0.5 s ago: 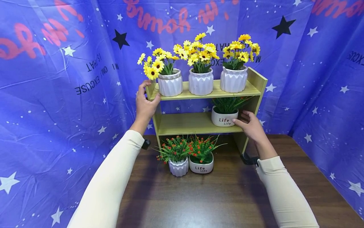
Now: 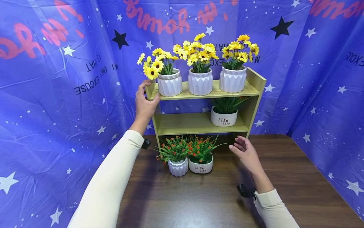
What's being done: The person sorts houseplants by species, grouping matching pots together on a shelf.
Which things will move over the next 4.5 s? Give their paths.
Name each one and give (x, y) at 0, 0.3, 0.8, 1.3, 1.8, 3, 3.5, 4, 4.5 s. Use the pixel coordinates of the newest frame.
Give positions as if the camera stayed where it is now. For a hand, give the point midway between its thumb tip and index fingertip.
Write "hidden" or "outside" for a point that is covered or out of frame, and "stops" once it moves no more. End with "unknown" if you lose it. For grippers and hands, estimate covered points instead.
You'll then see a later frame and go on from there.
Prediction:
white oval Life pot with orange flowers: (200, 159) (200, 159) (200, 159) (201, 159) (203, 161) (202, 127) (200, 125) (197, 122) (195, 120)
right hand: (235, 141) (224, 154) (207, 161) (206, 159) (208, 159) (210, 127) (208, 124) (205, 121) (201, 118)

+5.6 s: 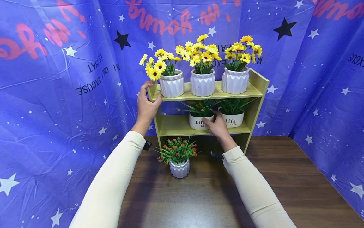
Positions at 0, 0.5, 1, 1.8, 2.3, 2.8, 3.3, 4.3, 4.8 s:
white ribbed pot with orange flowers: (179, 162) (179, 162) (179, 162) (178, 161) (177, 161) (178, 162) (182, 157) (178, 126) (174, 123)
right hand: (208, 114) (212, 126) (199, 157) (182, 165) (180, 164) (180, 164) (185, 159) (181, 127) (176, 122)

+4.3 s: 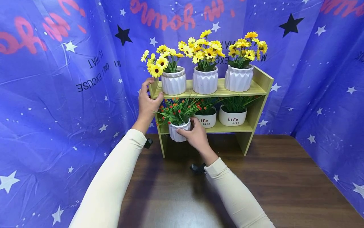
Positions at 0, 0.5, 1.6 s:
white ribbed pot with orange flowers: (180, 124) (175, 121) (175, 117)
right hand: (182, 125) (177, 120) (177, 115)

